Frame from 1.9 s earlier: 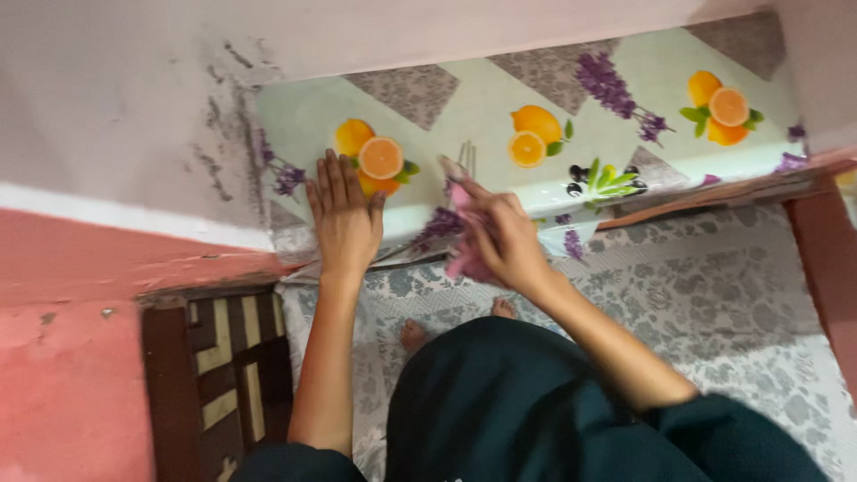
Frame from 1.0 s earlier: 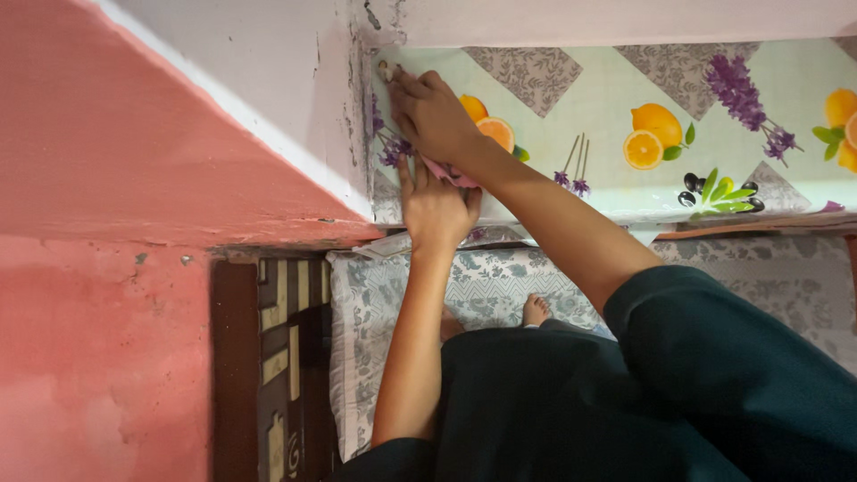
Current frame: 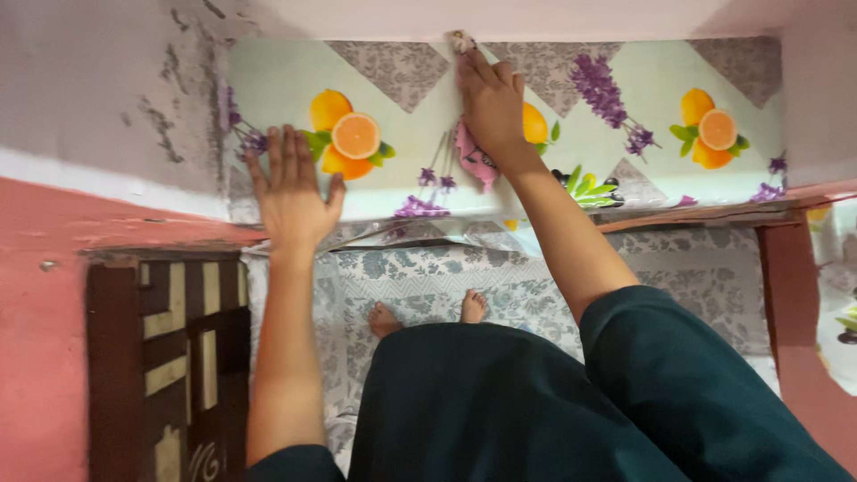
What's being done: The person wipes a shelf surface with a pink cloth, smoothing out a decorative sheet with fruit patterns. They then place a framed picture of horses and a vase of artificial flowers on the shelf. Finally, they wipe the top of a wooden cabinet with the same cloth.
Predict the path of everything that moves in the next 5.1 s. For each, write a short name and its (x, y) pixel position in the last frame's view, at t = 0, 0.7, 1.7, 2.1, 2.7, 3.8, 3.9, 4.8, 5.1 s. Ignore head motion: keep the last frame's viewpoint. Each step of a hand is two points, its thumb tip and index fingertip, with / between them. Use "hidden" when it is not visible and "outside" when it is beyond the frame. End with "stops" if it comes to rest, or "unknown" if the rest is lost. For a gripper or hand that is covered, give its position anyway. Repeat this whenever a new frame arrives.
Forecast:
pink cloth: (470, 145) (645, 132) (537, 146) (333, 210) (416, 186) (709, 158) (708, 159) (301, 246) (340, 227)
left hand: (335, 172)/(296, 134) (333, 177)/(295, 137) (332, 172)/(289, 128) (284, 160)/(239, 132) (323, 161)/(270, 122) (322, 162)/(271, 126) (320, 162)/(270, 126) (265, 229)/(254, 214) (264, 229)/(253, 212)
right hand: (466, 86)/(462, 61) (661, 74)/(661, 54) (548, 93)/(544, 59) (292, 166)/(269, 133) (405, 136)/(386, 101) (742, 117)/(743, 89) (743, 115)/(744, 89) (268, 199)/(249, 168) (332, 178)/(309, 146)

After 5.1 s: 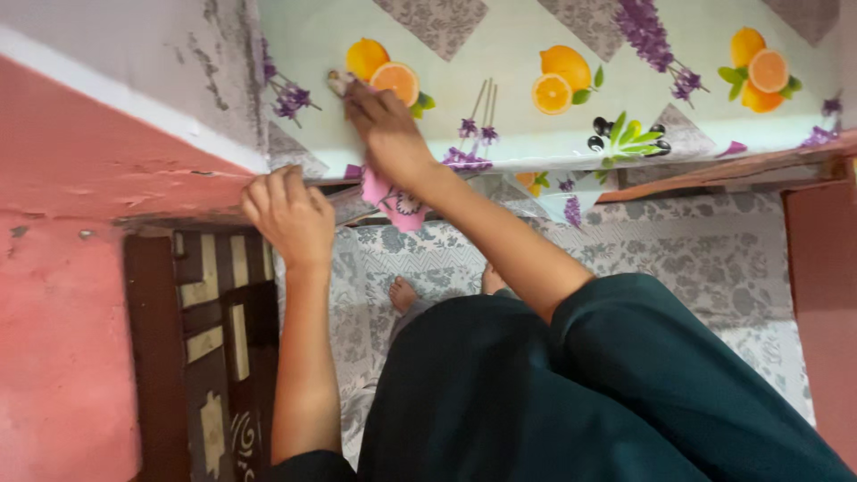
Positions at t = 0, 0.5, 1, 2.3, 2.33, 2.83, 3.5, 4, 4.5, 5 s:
pink cloth: (382, 185) (559, 155) (727, 143) (318, 181) (320, 182) (462, 169) (676, 173) (758, 174) (591, 129) (429, 138)
left hand: (308, 188)/(297, 169) (296, 204)/(290, 180) (289, 219)/(287, 192) (303, 212)/(290, 173) (303, 213)/(290, 173) (298, 219)/(285, 170) (290, 233)/(286, 198) (309, 215)/(293, 177) (308, 215)/(299, 174) (314, 213)/(303, 172)
right hand: (373, 135)/(350, 100) (569, 120)/(569, 68) (762, 91)/(758, 66) (325, 184)/(297, 153) (327, 183)/(301, 152) (475, 153)/(460, 116) (708, 135)/(709, 104) (808, 134)/(814, 104) (593, 109)/(601, 50) (376, 131)/(357, 103)

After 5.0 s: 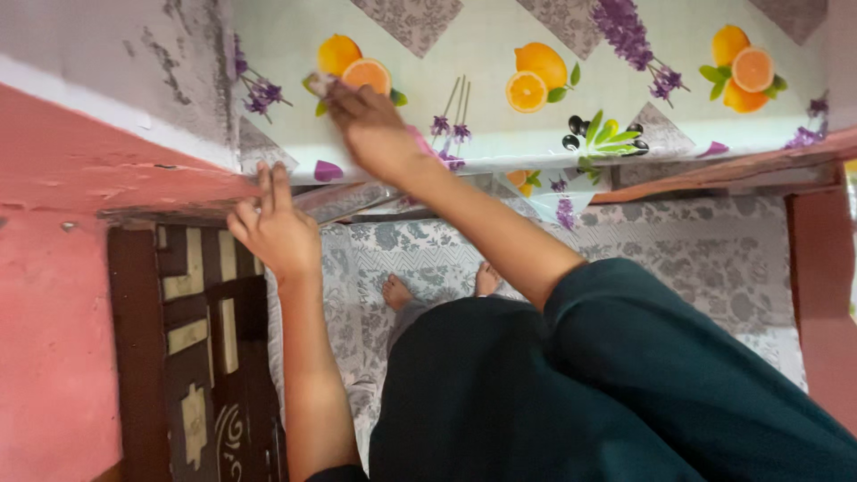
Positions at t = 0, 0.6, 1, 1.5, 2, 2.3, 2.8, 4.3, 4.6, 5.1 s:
pink cloth: (408, 138) (624, 127) (746, 152) (767, 133) (544, 103) (666, 155) (765, 160) (748, 103) (530, 69) (503, 48)
left hand: (292, 210)/(281, 169) (280, 216)/(275, 172) (272, 220)/(271, 186) (297, 189)/(290, 164) (496, 101)/(464, 62) (496, 104)/(463, 62) (499, 106)/(467, 64) stops
right hand: (354, 130)/(335, 101) (622, 88)/(617, 61) (761, 93)/(758, 69) (774, 86)/(783, 49) (553, 144)/(545, 106) (688, 121)/(689, 76) (803, 107)/(805, 72) (771, 60)/(773, 35) (523, 57)/(520, 21) (504, 42)/(496, 1)

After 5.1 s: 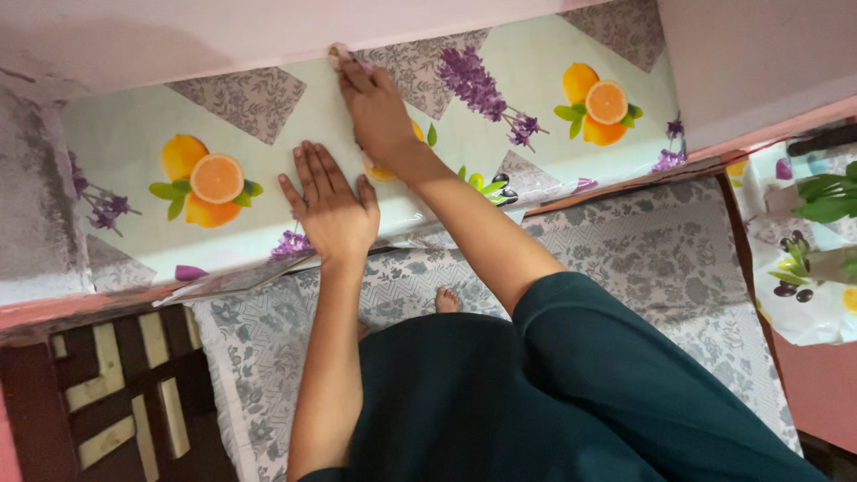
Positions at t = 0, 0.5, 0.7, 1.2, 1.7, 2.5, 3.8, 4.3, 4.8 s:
pink cloth: (364, 114) (489, 109) (540, 119) (599, 96) (405, 184) (556, 134) (483, 183) (605, 148) (444, 205)
right hand: (364, 108)/(343, 72) (498, 83)/(484, 45) (554, 74)/(551, 33) (619, 50)/(632, 10) (394, 142)/(382, 107) (586, 89)/(580, 53) (499, 138)/(485, 95) (640, 110)/(640, 78) (455, 159)/(446, 127)

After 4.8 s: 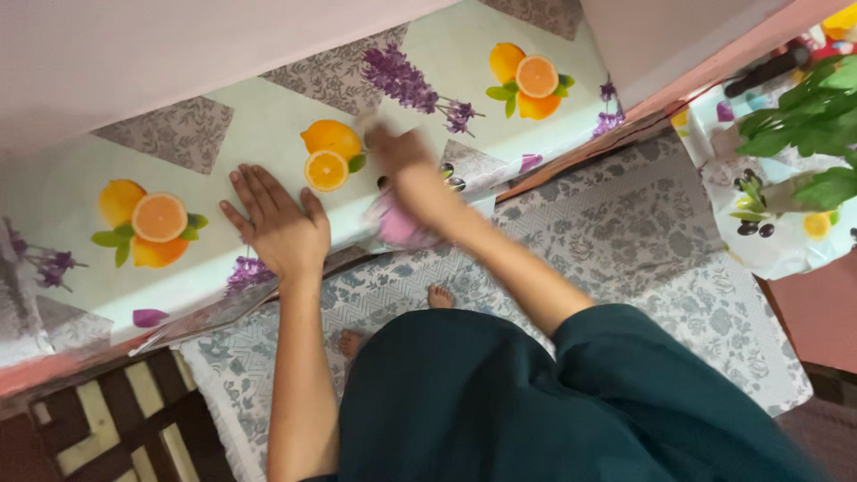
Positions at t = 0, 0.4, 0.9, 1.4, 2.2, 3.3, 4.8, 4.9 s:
pink cloth: (395, 208) (399, 208) (551, 150) (443, 200) (532, 187) (381, 200) (87, 296) (88, 297)
left hand: (305, 193)/(252, 166) (305, 192)/(253, 167) (304, 195)/(252, 169) (305, 193)/(251, 167) (307, 193)/(254, 166) (346, 187)/(320, 162) (131, 291)/(92, 274) (123, 294)/(86, 278)
right hand: (397, 161)/(381, 131) (406, 171)/(384, 139) (579, 105)/(569, 78) (458, 163)/(450, 144) (551, 151)/(541, 119) (392, 169)/(384, 135) (443, 154)/(439, 122) (444, 153)/(439, 122)

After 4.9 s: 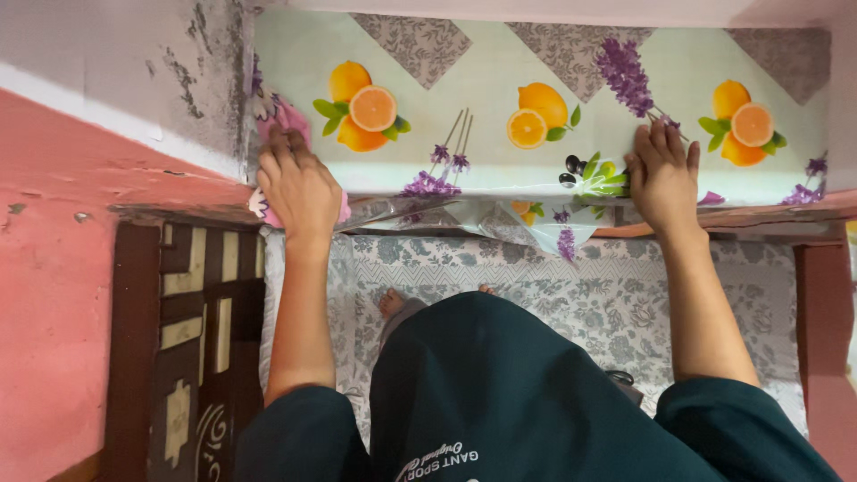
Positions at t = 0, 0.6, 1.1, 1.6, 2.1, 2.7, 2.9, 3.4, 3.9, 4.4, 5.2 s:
pink cloth: (287, 147) (394, 123) (573, 129) (366, 104) (271, 106) (600, 87) (560, 76) (394, 65) (283, 63) (266, 64) (325, 167)
left hand: (312, 158)/(292, 131) (400, 162)/(406, 94) (607, 148)/(612, 119) (386, 112)/(385, 73) (296, 117)/(279, 77) (634, 105)/(637, 79) (578, 93)/(581, 68) (419, 71)/(416, 35) (307, 69)/(292, 30) (295, 48)/(272, 19) (342, 202)/(343, 161)

